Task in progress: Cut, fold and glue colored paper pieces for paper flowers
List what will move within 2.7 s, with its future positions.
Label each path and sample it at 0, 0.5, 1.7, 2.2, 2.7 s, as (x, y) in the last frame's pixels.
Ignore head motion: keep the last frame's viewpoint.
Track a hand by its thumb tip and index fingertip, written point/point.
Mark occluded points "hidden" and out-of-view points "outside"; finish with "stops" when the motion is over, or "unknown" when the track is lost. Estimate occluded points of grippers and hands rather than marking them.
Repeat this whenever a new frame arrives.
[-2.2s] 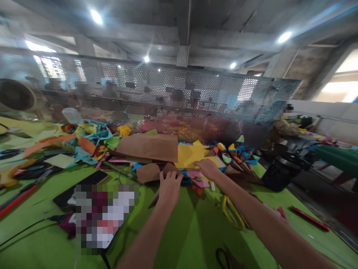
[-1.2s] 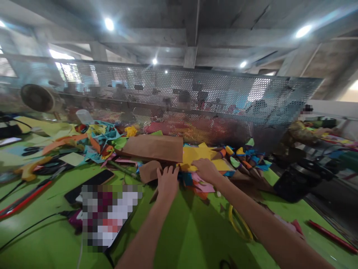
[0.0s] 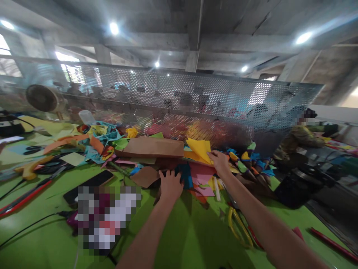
large yellow paper sheet: (199, 152) (197, 160) (197, 130) (214, 180) outside
left hand: (182, 180)/(181, 172) (181, 178)/(180, 171) (195, 176)/(192, 170) (180, 178)/(183, 169) (186, 259)/(189, 218)
right hand: (206, 150)/(208, 157) (202, 153)/(202, 152) (212, 111)/(211, 113) (240, 172)/(242, 162) (257, 203)/(260, 197)

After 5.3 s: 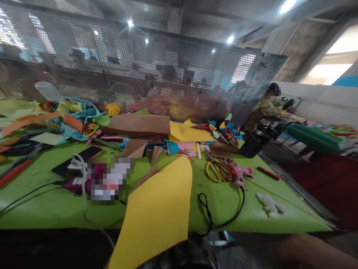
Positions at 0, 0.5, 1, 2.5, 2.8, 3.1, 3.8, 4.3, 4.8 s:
large yellow paper sheet: hidden hidden (194, 187) (186, 205) (183, 181) (180, 184) (180, 186) (179, 187) (176, 187)

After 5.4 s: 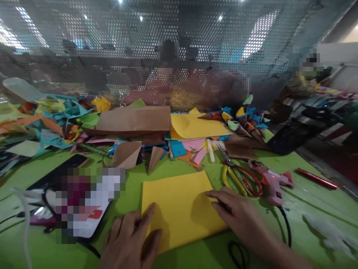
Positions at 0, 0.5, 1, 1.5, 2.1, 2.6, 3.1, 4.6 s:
left hand: (152, 229)/(153, 206) (163, 240)/(187, 224) outside/(195, 235) outside/(196, 236) outside/(147, 259) (179, 264)/(182, 231) (179, 261)/(181, 232) (177, 257)/(182, 235)
right hand: (217, 201)/(205, 196) (217, 203)/(206, 195) (222, 232)/(210, 208) outside/(209, 245) (232, 249)/(216, 235) (200, 169)/(204, 170) (201, 171)/(200, 172) (212, 163)/(210, 165)

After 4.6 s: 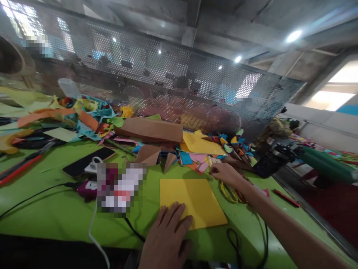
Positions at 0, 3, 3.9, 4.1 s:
left hand: (188, 236)/(193, 218) (187, 225)/(189, 218) stops
right hand: (213, 173)/(211, 175) (197, 161)/(197, 161) (188, 159)/(188, 161) (190, 159)/(188, 160)

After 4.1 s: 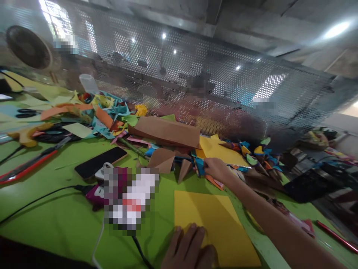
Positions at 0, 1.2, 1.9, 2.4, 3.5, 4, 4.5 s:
flat brown paper scrap: hidden hidden (259, 181) (259, 181) (249, 178) (232, 155) (218, 165)
left hand: (207, 256)/(210, 247) (208, 251)/(210, 245) outside/(213, 250) (216, 262)/(233, 244) (216, 252)/(222, 233) (216, 242)/(222, 233) (221, 240)/(225, 231)

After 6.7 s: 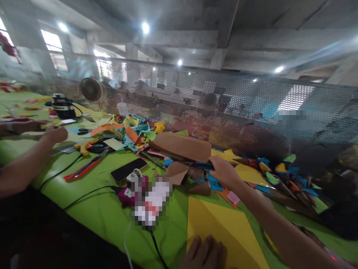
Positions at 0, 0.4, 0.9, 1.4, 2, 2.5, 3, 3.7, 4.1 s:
blue utility knife: (205, 166) (267, 206) outside outside outside outside outside outside outside
brown paper cone: (195, 174) (200, 188) stops
left hand: (226, 266)/(223, 248) outside/(235, 263) outside/(249, 244) outside/(252, 252) outside/(255, 256) outside/(259, 265) outside/(261, 266) outside/(260, 264) (225, 251)/(234, 236)
right hand: (214, 171)/(208, 166) (274, 218)/(263, 201) outside outside outside outside outside outside outside

